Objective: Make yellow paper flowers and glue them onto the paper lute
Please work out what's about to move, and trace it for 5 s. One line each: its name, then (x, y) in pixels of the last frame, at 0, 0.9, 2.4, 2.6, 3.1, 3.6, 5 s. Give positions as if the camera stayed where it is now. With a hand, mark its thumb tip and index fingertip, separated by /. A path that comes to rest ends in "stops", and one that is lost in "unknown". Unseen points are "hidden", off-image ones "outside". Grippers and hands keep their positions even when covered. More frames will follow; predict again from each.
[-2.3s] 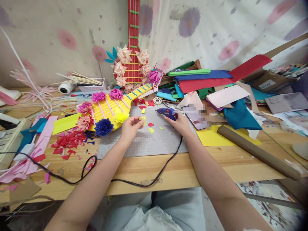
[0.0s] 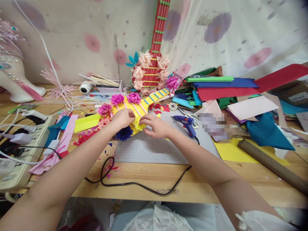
yellow paper petal: (167, 137) (167, 137) (167, 137) (167, 137) (166, 136) (166, 133) (161, 126)
left hand: (133, 119)/(134, 120) (140, 116)/(135, 121) (141, 96)/(139, 99) (162, 123)/(166, 119) (163, 137)/(166, 129) (165, 133)/(164, 128) (161, 126)/(159, 126)
right hand: (145, 130)/(139, 127) (146, 129)/(139, 127) (169, 129)/(163, 127) (171, 132)/(165, 130) (168, 137)/(166, 131) (169, 133)/(167, 127) (191, 130)/(196, 130)

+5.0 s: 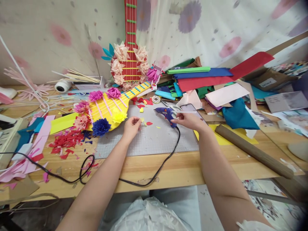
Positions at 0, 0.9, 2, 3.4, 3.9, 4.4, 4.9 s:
blue hot glue gun: (167, 114) (161, 119) (161, 119) (163, 113) stops
left hand: (142, 120)/(140, 120) (143, 120)/(140, 121) (143, 122)/(141, 122) (146, 124)/(142, 122) (145, 125)/(147, 109) (140, 120)/(144, 107) (131, 102)/(131, 103)
right hand: (171, 121)/(176, 121) (157, 124)/(157, 122) (157, 124)/(156, 121) (158, 118)/(164, 117) (151, 122)/(153, 116) (144, 120)/(147, 114) (146, 116)/(149, 111)

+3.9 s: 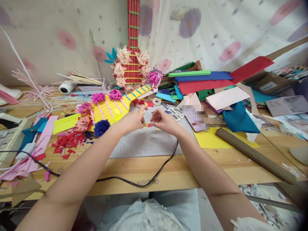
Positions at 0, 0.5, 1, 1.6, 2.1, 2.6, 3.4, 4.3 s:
yellow paper petal: (146, 124) (143, 119) (145, 118) (142, 113) (138, 111) (134, 113) (124, 114) hidden
left hand: (145, 126)/(148, 111) (141, 122)/(145, 109) (132, 104)/(133, 105) (130, 112)/(127, 117) (129, 113)/(131, 114) (126, 119)/(127, 119) (121, 120)/(122, 123) (121, 120)/(123, 121)
right hand: (151, 124)/(153, 117) (145, 121)/(148, 116) (146, 118)/(149, 113) (142, 115)/(146, 111) (139, 110)/(143, 107) (136, 111)/(139, 108) (125, 114)/(126, 110) (129, 119)/(126, 110)

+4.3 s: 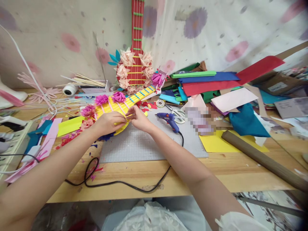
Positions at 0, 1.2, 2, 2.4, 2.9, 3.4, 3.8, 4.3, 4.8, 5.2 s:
left hand: (125, 123)/(126, 124) (147, 130)/(147, 120) (147, 131)/(151, 123) (147, 128)/(147, 119) (149, 126)/(139, 117) (149, 129)/(150, 121) (147, 126)/(144, 122) (149, 124)/(145, 125) (147, 123)/(145, 123) (145, 123)/(144, 123)
right hand: (132, 121)/(129, 112) (152, 128)/(149, 122) (155, 128)/(151, 122) (153, 127)/(152, 121) (150, 125)/(153, 120) (152, 128)/(148, 121) (151, 127)/(152, 120) (162, 137)/(164, 135) (162, 121)/(167, 123) (162, 127)/(163, 128)

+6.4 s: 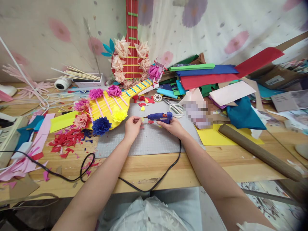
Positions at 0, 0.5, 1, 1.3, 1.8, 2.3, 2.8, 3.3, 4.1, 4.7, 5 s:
blue hot glue gun: (161, 117) (161, 118) (161, 118) (163, 111) (160, 116) (160, 117) (163, 111) stops
yellow paper petal: (142, 119) (142, 119) (142, 118) (141, 116) (140, 117) (140, 117) (141, 116) (141, 116) (139, 115) (124, 124) (122, 123)
left hand: (143, 118)/(141, 119) (143, 118)/(140, 119) (142, 117)/(140, 118) (140, 116)/(138, 116) (140, 116)/(137, 117) (140, 116)/(137, 117) (140, 117)/(139, 117) (141, 117)/(139, 116) (130, 116)/(126, 108) (120, 118)/(121, 100) (121, 117)/(120, 100)
right hand: (157, 122)/(157, 120) (157, 123)/(157, 121) (157, 123)/(157, 121) (158, 113)/(161, 115) (156, 121)/(155, 118) (156, 122)/(157, 119) (159, 113)/(164, 114) (151, 121)/(156, 122) (138, 114)/(143, 114) (124, 124)/(132, 119) (121, 123)/(128, 118)

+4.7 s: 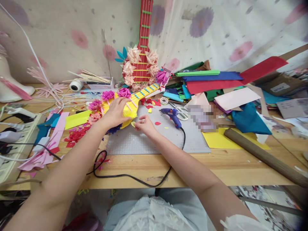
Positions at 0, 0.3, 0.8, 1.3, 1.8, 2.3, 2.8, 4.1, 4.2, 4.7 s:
folded yellow paper piece: (150, 110) (150, 110) (150, 110) (150, 110) (150, 110) hidden hidden (148, 122) stops
left hand: (131, 118)/(132, 101) (131, 117)/(131, 101) (131, 117)/(131, 102) (125, 123)/(130, 105) (126, 120)/(132, 103) (123, 116)/(130, 99) (151, 118)/(154, 112) (147, 125)/(148, 121) (148, 125)/(147, 121) (146, 128)/(148, 119)
right hand: (133, 124)/(140, 119) (130, 123)/(137, 118) (129, 122)/(135, 118) (132, 120)/(137, 116) (133, 121)/(139, 116) (145, 117)/(148, 112) (146, 117)/(145, 113) (154, 120)/(153, 115) (154, 121)/(152, 115) (152, 123)/(150, 118)

